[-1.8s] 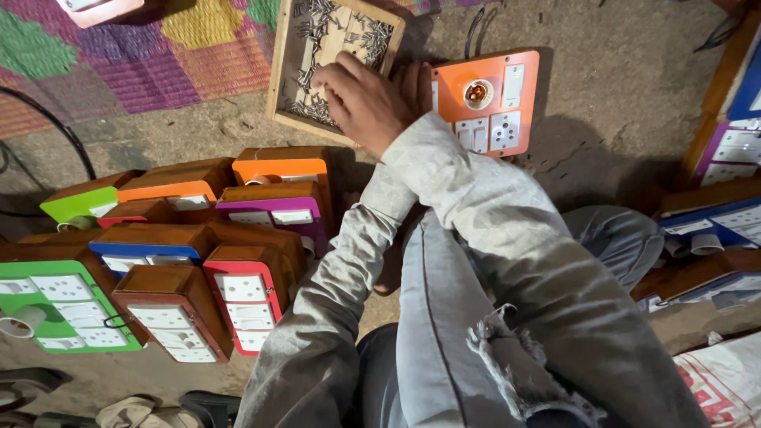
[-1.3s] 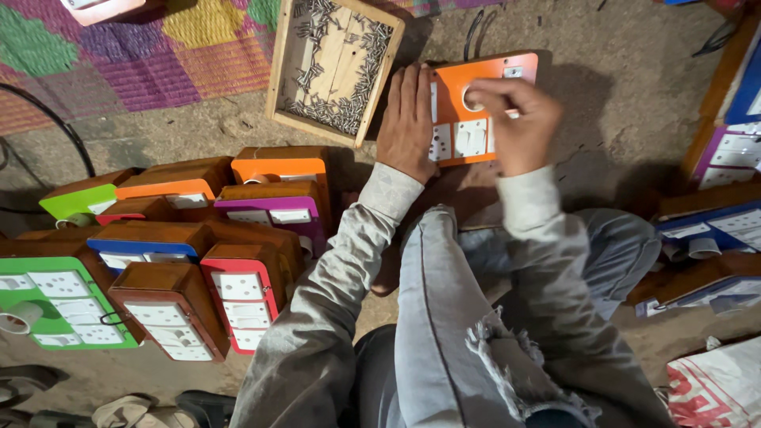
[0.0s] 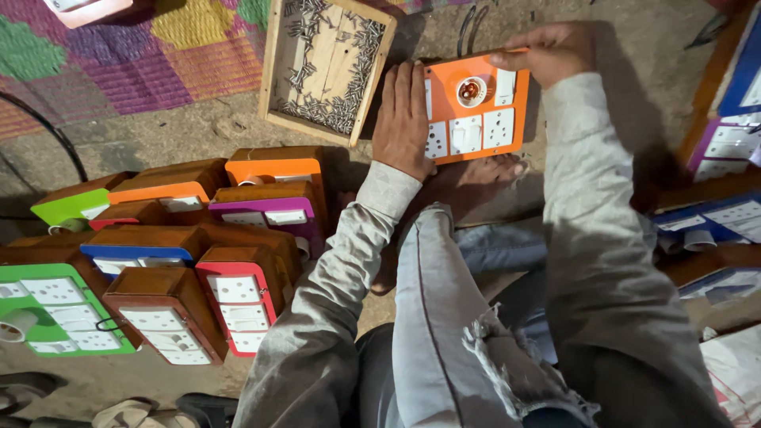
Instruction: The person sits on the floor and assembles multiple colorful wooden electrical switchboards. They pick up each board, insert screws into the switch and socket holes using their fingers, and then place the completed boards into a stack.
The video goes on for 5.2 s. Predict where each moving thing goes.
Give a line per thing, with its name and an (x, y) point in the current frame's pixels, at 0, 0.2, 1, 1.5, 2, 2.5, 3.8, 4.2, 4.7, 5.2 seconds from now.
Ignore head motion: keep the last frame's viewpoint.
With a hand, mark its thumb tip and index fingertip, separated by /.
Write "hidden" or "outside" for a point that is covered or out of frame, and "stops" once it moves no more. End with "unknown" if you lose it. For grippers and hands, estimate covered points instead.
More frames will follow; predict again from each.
left hand: (425, 146)/(416, 64) (425, 143)/(416, 66) (424, 154)/(415, 66) (423, 147)/(416, 65) (419, 142)/(414, 67) (420, 142)/(416, 79) (418, 149)/(400, 67) (422, 139)/(396, 66) (427, 144)/(399, 65) (426, 154)/(403, 66)
right hand: (499, 59)/(512, 46) (501, 64)/(509, 52) (505, 63)/(505, 55) (504, 57)/(507, 52) (478, 42)/(488, 41) (338, 122)/(331, 115) (441, 58)/(434, 56) (425, 69)/(430, 66) (430, 72)/(439, 70) (424, 72)/(436, 64)

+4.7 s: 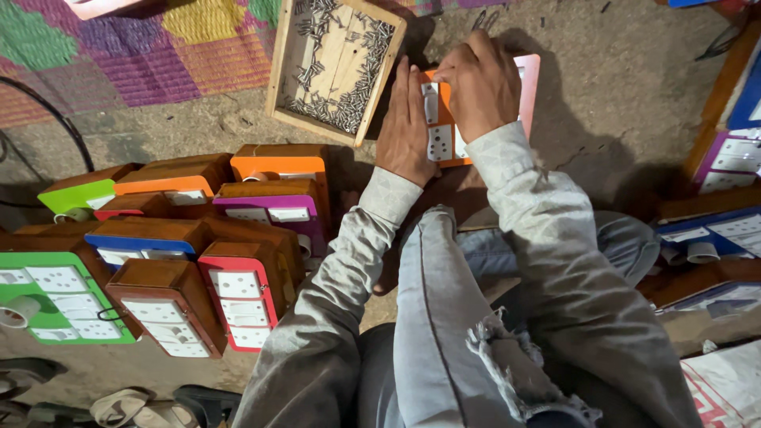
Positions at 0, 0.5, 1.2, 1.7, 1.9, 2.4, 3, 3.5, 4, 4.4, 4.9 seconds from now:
small metal screw: hidden hidden hidden hidden hidden hidden hidden hidden (543, 157) (512, 154) (515, 153)
left hand: (435, 146)/(410, 66) (433, 156)/(414, 66) (428, 153)/(413, 68) (423, 147)/(413, 65) (431, 140)/(419, 70) (431, 142)/(417, 96) (432, 105)/(405, 81) (446, 139)/(438, 103) (440, 159)/(450, 146) (441, 159)/(450, 151) (447, 168)/(414, 118)
right hand: (441, 73)/(451, 72) (435, 73)/(448, 65) (439, 72)/(444, 67) (435, 72)/(449, 64) (415, 59)/(423, 52) (358, 128)/(356, 118) (350, 114)/(353, 109) (438, 151)/(442, 148) (548, 158)/(552, 156) (516, 156)/(523, 154) (520, 156)/(524, 153)

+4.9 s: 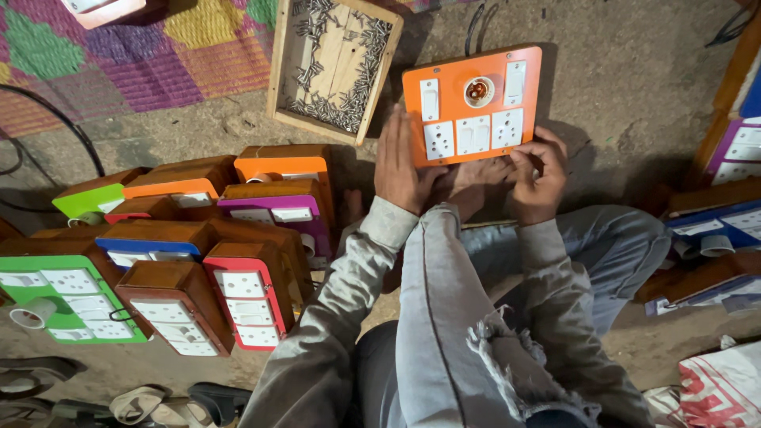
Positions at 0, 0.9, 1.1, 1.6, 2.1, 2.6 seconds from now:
left hand: (442, 167)/(406, 118) (423, 168)/(410, 138) (425, 168)/(411, 138) (425, 166)/(410, 140) (423, 166)/(411, 139) (424, 164)/(412, 147)
right hand: (516, 154)/(520, 151) (509, 155)/(511, 152) (507, 154)/(512, 152) (506, 153)/(528, 146) (509, 151)/(522, 146) (461, 135)/(465, 124)

